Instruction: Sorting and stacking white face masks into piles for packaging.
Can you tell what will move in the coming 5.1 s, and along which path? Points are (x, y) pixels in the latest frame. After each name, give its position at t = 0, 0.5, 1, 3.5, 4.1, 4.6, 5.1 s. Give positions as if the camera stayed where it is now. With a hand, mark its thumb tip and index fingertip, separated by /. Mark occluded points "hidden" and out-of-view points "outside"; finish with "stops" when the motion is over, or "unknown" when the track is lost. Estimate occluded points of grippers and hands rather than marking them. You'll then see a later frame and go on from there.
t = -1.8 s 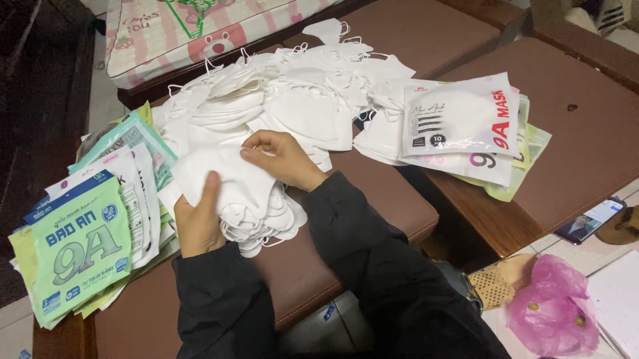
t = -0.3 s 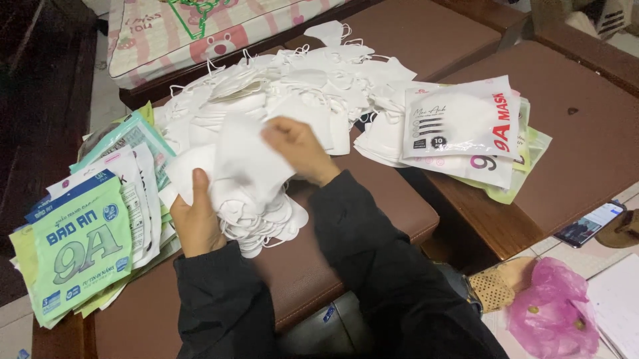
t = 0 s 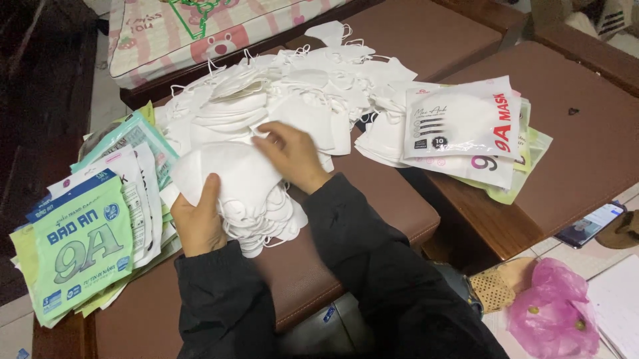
stack of white face masks: (222, 179) (223, 178) (220, 176) (225, 192) (225, 182) (190, 175) (196, 175)
white folded face mask: (303, 120) (286, 125) (233, 166) hidden hidden hidden hidden
white folded face mask: hidden hidden hidden hidden hidden (299, 155) (290, 145)
left hand: (213, 171)/(205, 166) (210, 172)/(200, 165) (205, 172)/(186, 160) (186, 183)/(204, 169) (219, 189)/(213, 173) (176, 187)/(168, 178) (180, 186)/(172, 178)
right hand: (257, 140)/(258, 128) (300, 118)/(297, 114) (252, 138)/(250, 131) (241, 152)/(233, 144) (248, 149)/(245, 136) (287, 154)/(292, 123) (304, 139)/(302, 131)

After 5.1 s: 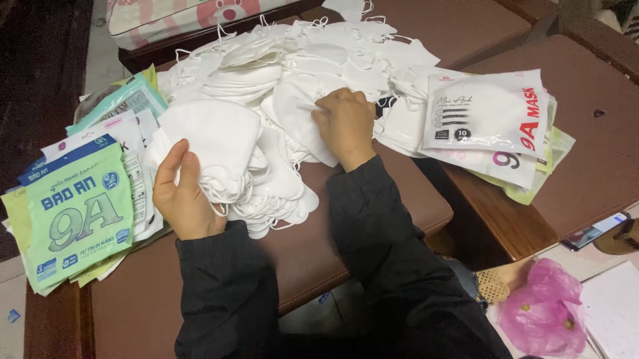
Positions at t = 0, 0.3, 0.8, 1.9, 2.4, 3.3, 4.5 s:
stack of white face masks: (208, 145) (210, 146) (216, 147) (224, 150) (228, 148) (210, 151) (239, 156)
white folded face mask: (305, 122) (317, 133) (309, 145) (230, 138) hidden hidden hidden
white folded face mask: hidden hidden (293, 111) (293, 111) (298, 120) (204, 146) hidden
left hand: (190, 155)/(181, 145) (192, 156)/(183, 145) (200, 154)/(194, 141) (216, 149)/(203, 140) (215, 156)/(216, 139) (183, 159)/(190, 153) (213, 144)/(220, 167)
right hand: (320, 117)/(318, 108) (318, 104)/(317, 99) (335, 78)/(332, 71) (287, 103)/(293, 95) (311, 105)/(316, 82) (284, 113)/(282, 99) (256, 178)/(242, 137)

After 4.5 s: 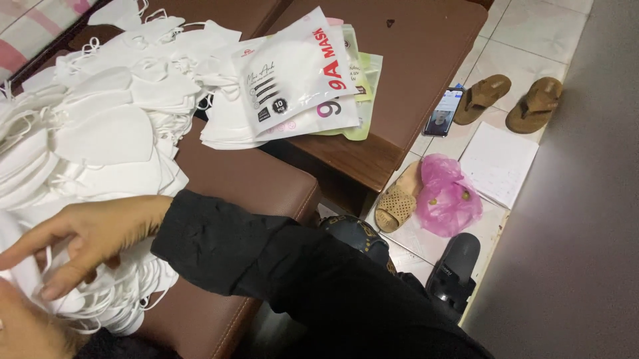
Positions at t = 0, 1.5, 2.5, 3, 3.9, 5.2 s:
stack of white face masks: (35, 269) (33, 267) (47, 283) (176, 260) (171, 228) (170, 227)
white folded face mask: (115, 182) (25, 241) hidden hidden hidden hidden
left hand: outside/(37, 286) outside outside (125, 300)/(148, 253) (196, 239)/(140, 212) (205, 232)/(154, 209)
right hand: (58, 289)/outside (23, 192)/(56, 190) (41, 232)/outside (191, 234)/(189, 215) (209, 218)/(194, 188) (194, 230)/(169, 172)

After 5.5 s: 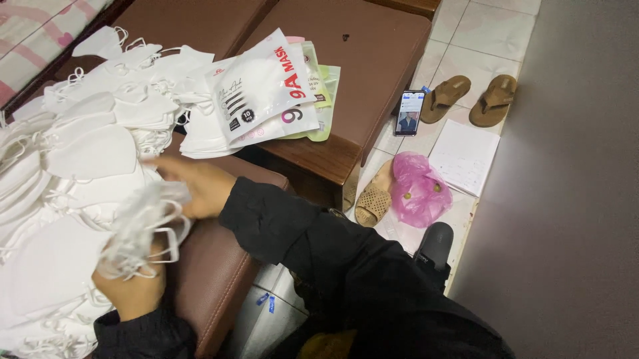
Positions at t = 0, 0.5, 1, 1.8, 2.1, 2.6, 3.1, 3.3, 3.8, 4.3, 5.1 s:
stack of white face masks: (145, 227) (119, 232) (135, 243) (102, 257) (101, 257) (112, 254) (106, 258) (108, 256) (107, 254) (109, 255) (100, 258)
left hand: (160, 231)/(145, 230) (117, 254)/(31, 233) (111, 239)/(71, 220) (52, 259)/(73, 232) (44, 258)/(66, 226) (58, 256)/(76, 228) (50, 253)/(80, 225) (54, 252)/(81, 225) (57, 252)/(88, 223) (52, 251)/(88, 220) (41, 252)/(77, 217)
right hand: (164, 219)/(143, 161) (145, 219)/(129, 182) (128, 240)/(109, 207) (124, 229)/(104, 199) (121, 224)/(102, 190) (124, 234)/(113, 216) (114, 230)/(93, 209) (114, 234)/(99, 220) (111, 236)/(99, 226) (106, 246)/(83, 220) (124, 279)/(81, 244)

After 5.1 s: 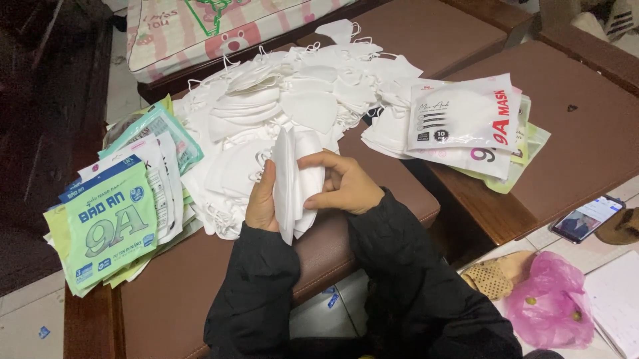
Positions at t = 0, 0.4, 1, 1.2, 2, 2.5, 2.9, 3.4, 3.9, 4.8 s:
stack of white face masks: (298, 182) (298, 181) (300, 181) (299, 180) (300, 182) (300, 183) (302, 180) (332, 183) (330, 168) (324, 168)
left hand: (275, 156)/(297, 146) (275, 156)/(297, 148) (277, 157)/(296, 148) (276, 160)/(294, 151) (280, 162)/(293, 153) (279, 160)/(293, 151) (282, 161)/(275, 150) (343, 195)/(297, 143) (341, 190)/(301, 146) (342, 191)/(301, 146)
right hand: (304, 206)/(294, 165) (308, 186)/(299, 165) (311, 179)/(303, 155) (307, 183)/(301, 165) (316, 170)/(307, 155) (307, 179)/(305, 157) (311, 170)/(324, 120) (336, 196)/(338, 146) (335, 195)/(346, 127) (336, 195)/(336, 149)

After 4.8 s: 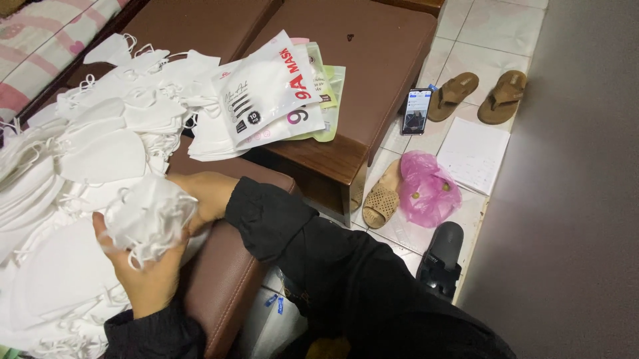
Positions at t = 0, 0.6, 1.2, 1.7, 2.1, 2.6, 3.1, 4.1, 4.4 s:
stack of white face masks: (152, 217) (159, 212) (160, 205) (161, 211) (163, 214) (162, 222) (163, 220) (139, 232) (138, 240)
white folded face mask: hidden hidden hidden hidden hidden hidden (159, 202) (132, 162) (143, 206)
left hand: (179, 231)/(96, 217) (201, 225)/(99, 210) (184, 228)/(124, 215) (183, 231)/(119, 218) (178, 228)/(144, 216) (177, 231)/(156, 224) (176, 233)/(155, 225) (129, 232)/(111, 224) (77, 241)/(94, 223)
right hand: (192, 231)/(162, 187) (185, 236)/(159, 174) (172, 220)/(165, 189) (176, 229)/(160, 190) (177, 222)/(161, 191) (161, 190)/(154, 178) (172, 186)/(167, 179) (174, 164)/(177, 162) (179, 187)/(180, 181)

